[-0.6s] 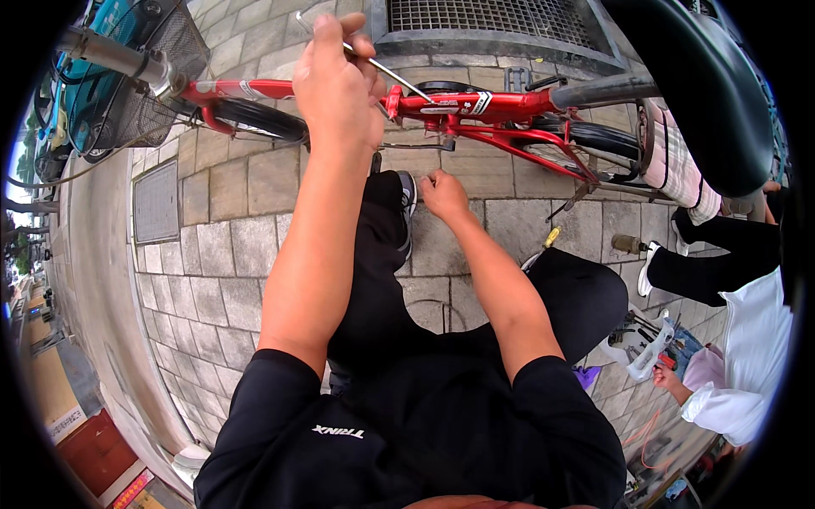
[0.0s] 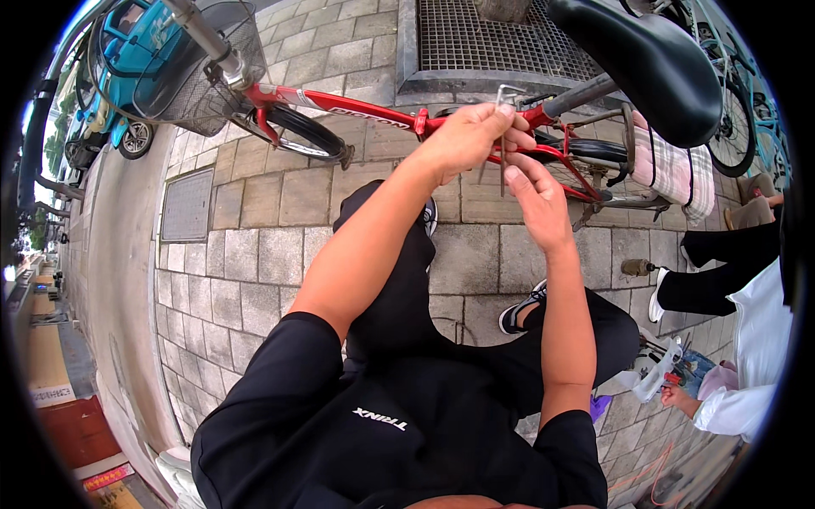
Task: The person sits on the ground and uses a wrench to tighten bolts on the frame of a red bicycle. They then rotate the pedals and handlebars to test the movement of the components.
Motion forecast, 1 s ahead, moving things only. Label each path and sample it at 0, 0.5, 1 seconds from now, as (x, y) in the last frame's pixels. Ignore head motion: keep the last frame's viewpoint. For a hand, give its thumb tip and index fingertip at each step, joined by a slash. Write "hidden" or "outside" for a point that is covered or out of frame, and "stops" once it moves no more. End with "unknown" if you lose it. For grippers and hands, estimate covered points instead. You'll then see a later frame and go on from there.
L-shaped metal wrench: (503, 140) (559, 223) (535, 216)
left hand: (512, 110)/(526, 131) (471, 145)/(452, 105) unknown
right hand: (519, 166)/(507, 164) (550, 215)/(538, 219) (526, 215)/(518, 223)

